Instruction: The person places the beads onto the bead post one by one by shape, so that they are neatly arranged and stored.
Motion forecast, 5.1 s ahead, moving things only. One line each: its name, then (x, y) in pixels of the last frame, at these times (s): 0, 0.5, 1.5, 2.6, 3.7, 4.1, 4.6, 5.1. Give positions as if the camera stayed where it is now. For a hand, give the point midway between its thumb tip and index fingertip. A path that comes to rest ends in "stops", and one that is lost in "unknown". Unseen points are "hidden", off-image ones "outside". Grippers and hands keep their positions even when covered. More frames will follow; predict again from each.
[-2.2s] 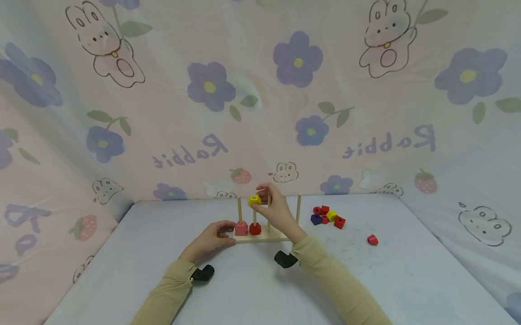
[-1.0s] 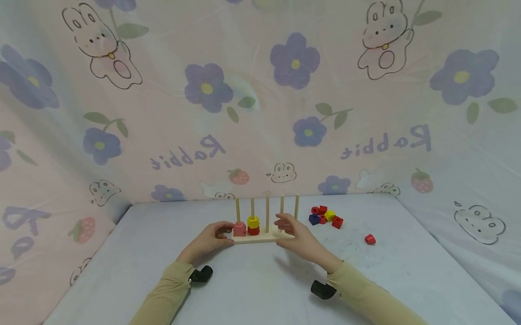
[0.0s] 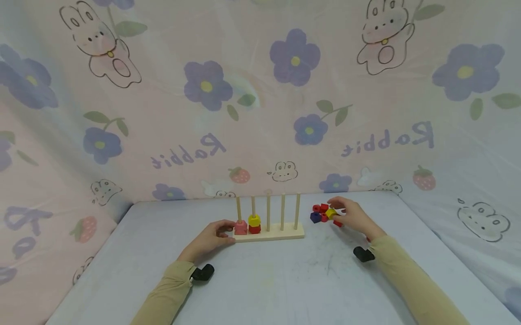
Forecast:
yellow hexagonal bead: (331, 213) (330, 213) (305, 169) (254, 191) (253, 213) stops
right hand: (333, 210) (333, 213) (309, 170) (256, 191) (260, 213) (270, 221) (313, 219) (344, 215)

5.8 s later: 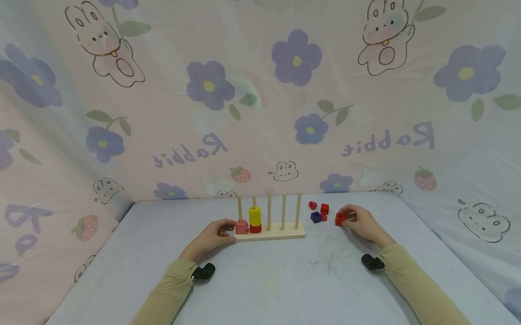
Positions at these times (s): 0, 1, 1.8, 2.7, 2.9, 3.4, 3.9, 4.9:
red cube bead: (340, 218) (289, 182) (268, 189) (270, 219) (269, 225) stops
right hand: (344, 219) (293, 182) (272, 189) (274, 219) (275, 224) (281, 221) (308, 222) (327, 203)

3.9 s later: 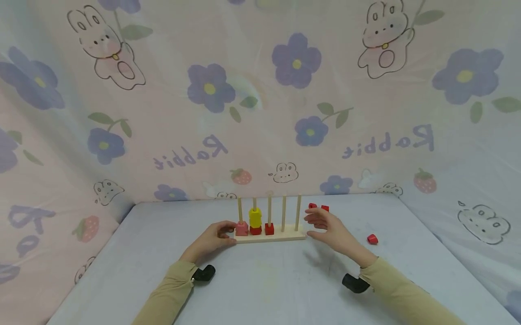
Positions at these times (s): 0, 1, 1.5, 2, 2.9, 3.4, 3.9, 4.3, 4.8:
red cube bead: (325, 209) (325, 209) (325, 208) (325, 208) (298, 179) (270, 190) (270, 205) (269, 222) (269, 222)
right hand: (309, 224) (327, 205) (327, 208) (327, 208) (301, 180) (272, 191) (272, 204) (273, 223) (280, 225)

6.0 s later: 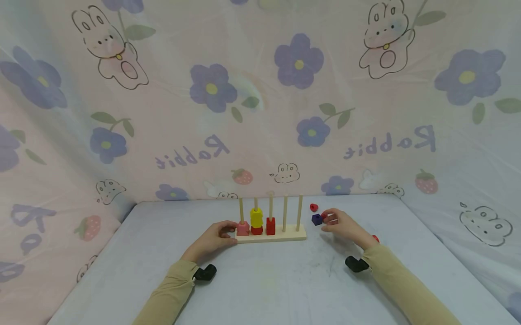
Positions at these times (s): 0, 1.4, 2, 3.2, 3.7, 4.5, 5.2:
dark blue cube bead: (317, 219) (320, 207) (295, 185) (270, 203) (270, 217) stops
right hand: (325, 224) (322, 209) (296, 187) (274, 205) (274, 219) (305, 225) (363, 231)

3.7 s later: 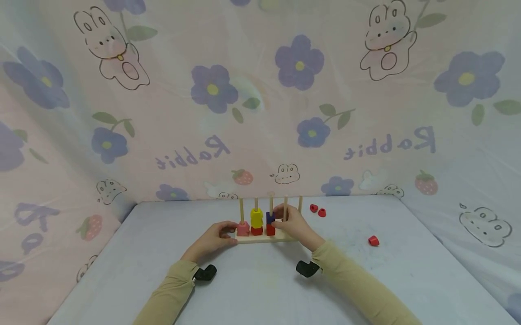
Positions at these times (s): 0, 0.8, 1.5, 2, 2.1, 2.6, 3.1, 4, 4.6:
red triangular bead: (374, 241) (374, 241) (374, 241) (374, 241) (374, 241) (376, 242) (364, 232) (304, 187) (288, 194)
right hand: (275, 219) (305, 226) (363, 232) (371, 237) (373, 238) (377, 244) (364, 234) (305, 189) (289, 195)

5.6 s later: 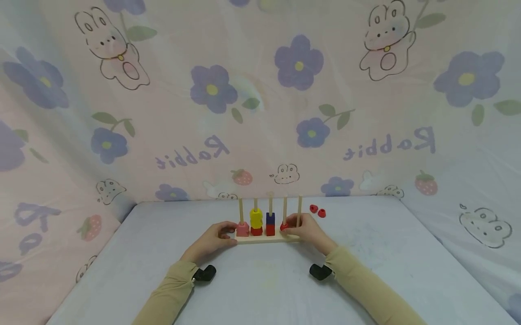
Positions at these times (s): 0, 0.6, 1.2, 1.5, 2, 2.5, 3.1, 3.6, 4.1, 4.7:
red triangular bead: (322, 213) (322, 213) (322, 213) (322, 213) (322, 213) (321, 214) (322, 206) (313, 186) (293, 187) (285, 202)
right hand: (286, 228) (288, 229) (309, 217) (324, 211) (326, 212) (323, 216) (322, 209) (314, 188) (295, 189) (287, 204)

